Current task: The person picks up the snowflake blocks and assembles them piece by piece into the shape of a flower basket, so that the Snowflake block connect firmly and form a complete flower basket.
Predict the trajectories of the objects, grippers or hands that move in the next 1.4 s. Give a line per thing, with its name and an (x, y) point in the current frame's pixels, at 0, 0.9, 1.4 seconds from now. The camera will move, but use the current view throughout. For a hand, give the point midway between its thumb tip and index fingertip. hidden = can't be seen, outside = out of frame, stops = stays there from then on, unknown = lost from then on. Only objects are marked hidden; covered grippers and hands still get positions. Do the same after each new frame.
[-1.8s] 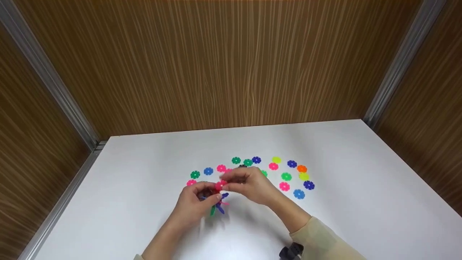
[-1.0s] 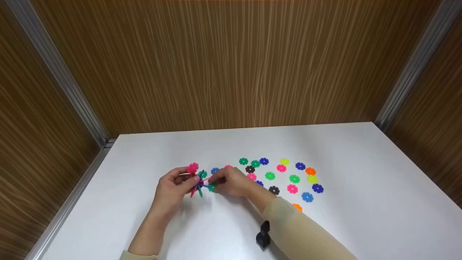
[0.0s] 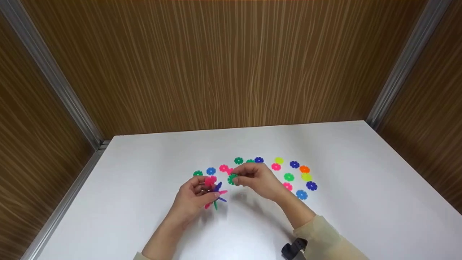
multicolored snowflake block assembly: (215, 194) (217, 197) (201, 187)
pink snowflake block: (211, 181) (216, 187) (196, 175)
green snowflake block: (232, 179) (223, 187) (208, 174)
left hand: (220, 184) (223, 187) (208, 177)
right hand: (236, 176) (228, 185) (226, 168)

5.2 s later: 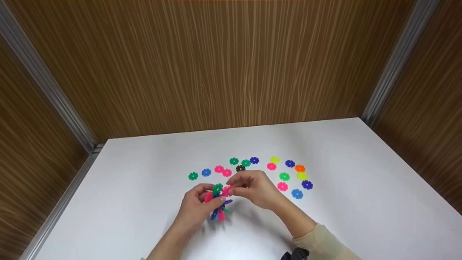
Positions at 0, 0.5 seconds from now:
multicolored snowflake block assembly: (219, 204) (212, 198)
pink snowflake block: (209, 196) (199, 191)
green snowflake block: (217, 189) (207, 182)
pink snowflake block: (227, 191) (218, 183)
right hand: (232, 186) (251, 175)

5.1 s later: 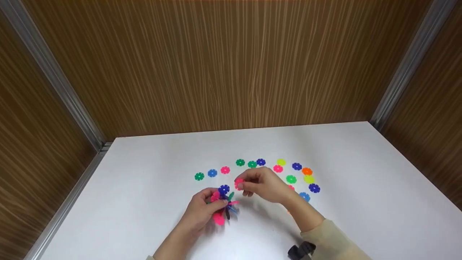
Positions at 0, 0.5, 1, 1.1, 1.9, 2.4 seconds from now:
multicolored snowflake block assembly: (224, 204) (224, 206) (223, 207) (223, 207) (229, 213) (228, 212)
pink snowflake block: (219, 220) (220, 222) (219, 223) (218, 223) (232, 230) (232, 229)
dark blue snowflake block: (224, 189) (221, 191) (222, 191) (222, 192) (221, 199) (219, 199)
pink snowflake block: (240, 184) (235, 188) (233, 191) (233, 192) (231, 195) (229, 194)
right hand: (240, 184) (237, 187) (235, 190) (235, 191) (236, 192) (233, 163)

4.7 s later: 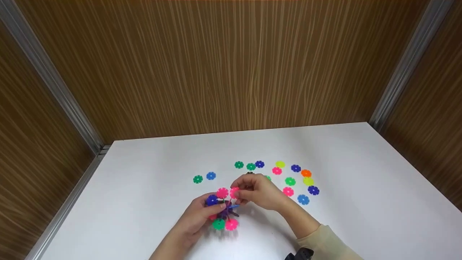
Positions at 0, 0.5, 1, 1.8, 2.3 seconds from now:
pink snowflake block: (231, 225) (231, 227) (231, 228) (241, 221) (239, 220)
green snowflake block: (219, 225) (219, 227) (219, 228) (229, 228) (228, 227)
pink snowflake block: (222, 193) (220, 196) (222, 197) (217, 199) (215, 199)
pink snowflake block: (235, 193) (232, 195) (230, 199) (227, 195) (225, 195)
right hand: (237, 190) (234, 193) (234, 195) (248, 172) (247, 180)

